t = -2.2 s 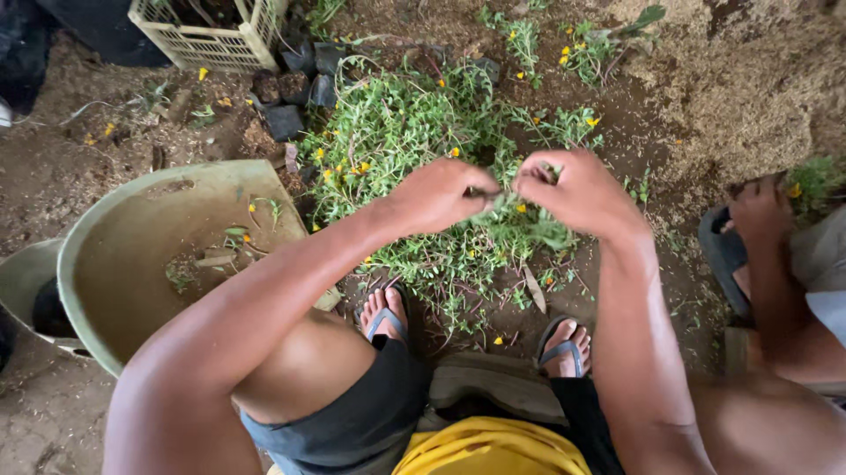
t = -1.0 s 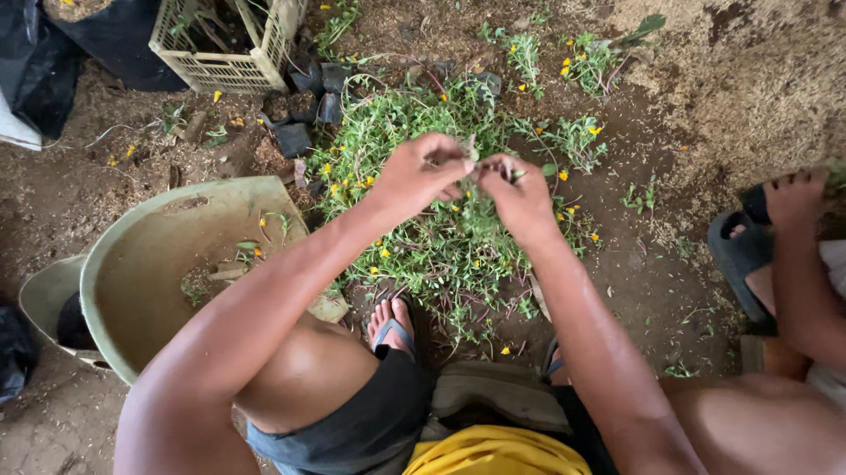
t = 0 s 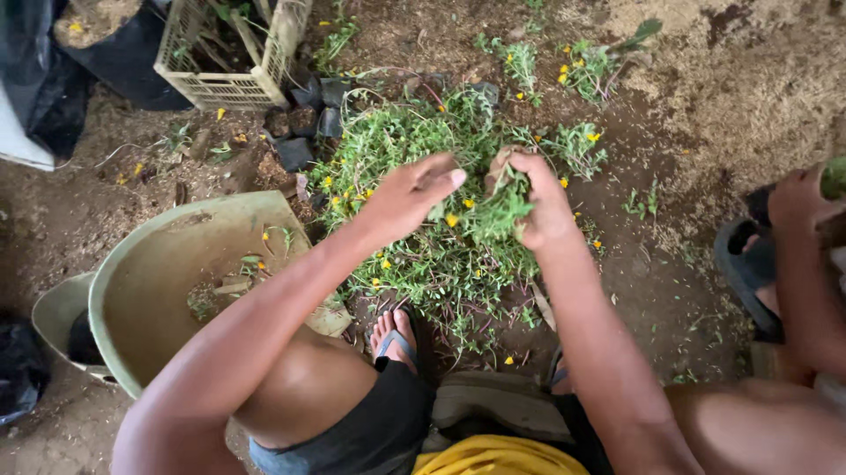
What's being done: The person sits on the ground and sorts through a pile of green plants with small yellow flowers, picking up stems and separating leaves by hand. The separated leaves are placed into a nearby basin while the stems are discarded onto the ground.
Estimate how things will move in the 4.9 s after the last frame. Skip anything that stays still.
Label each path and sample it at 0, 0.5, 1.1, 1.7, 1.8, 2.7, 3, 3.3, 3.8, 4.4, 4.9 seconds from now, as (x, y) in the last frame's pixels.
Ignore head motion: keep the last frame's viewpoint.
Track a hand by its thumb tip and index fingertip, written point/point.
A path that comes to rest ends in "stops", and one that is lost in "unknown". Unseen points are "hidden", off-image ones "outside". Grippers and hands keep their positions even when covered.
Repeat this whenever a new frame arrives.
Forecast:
bunch of green plant cuttings: (504, 202) (468, 199) (505, 191) (557, 188) (569, 186) (551, 206) (560, 304) (535, 266) (511, 211) (475, 207) (474, 205)
left hand: (466, 181)/(451, 154) (485, 235)/(481, 205) (474, 202)/(472, 199) (481, 182)/(484, 186) (483, 203)/(480, 198) (496, 191)/(494, 203) (455, 181)/(448, 179) (461, 196)/(459, 193) (493, 203)/(498, 173) (459, 171)/(464, 164) (461, 167)/(467, 156)
right hand: (516, 159)/(500, 166) (474, 179)/(462, 173) (546, 131)/(535, 137) (607, 128)/(590, 135) (620, 124)/(602, 130) (586, 146)/(575, 152) (523, 280)/(537, 283) (521, 261)/(531, 264) (512, 199)/(513, 187) (469, 180)/(466, 174) (479, 162)/(475, 160)

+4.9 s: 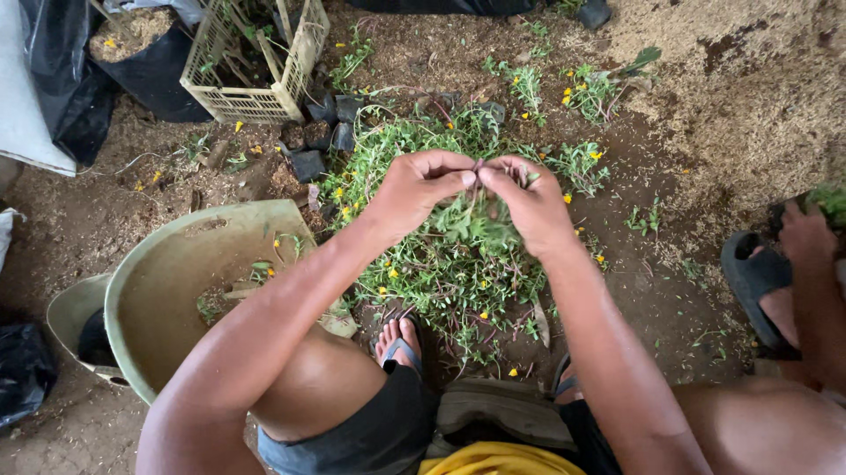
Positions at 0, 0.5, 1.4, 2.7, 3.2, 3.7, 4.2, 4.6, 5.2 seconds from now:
bunch of green plant cuttings: (481, 215) (485, 213) (478, 207) (397, 184) (383, 179) (381, 167) (403, 180) (423, 202) (423, 201)
leafy sprig with pink stem: hidden hidden hidden hidden (484, 226) (505, 220) (497, 187) (495, 173) (485, 172)
left hand: (469, 178)/(475, 169) (479, 183)/(478, 176) (479, 235)/(476, 217) (414, 198)/(409, 201) (403, 193)/(400, 190) (399, 182)/(395, 176) (420, 195)/(421, 198) (435, 217)/(448, 215) (440, 218)/(437, 214)
right hand: (486, 174)/(482, 173) (494, 168)/(488, 176) (466, 198)/(465, 186) (469, 211)/(463, 213) (481, 238)/(475, 237) (507, 212)/(509, 209) (500, 190)/(503, 188) (497, 177)/(502, 177) (483, 182)/(489, 174)

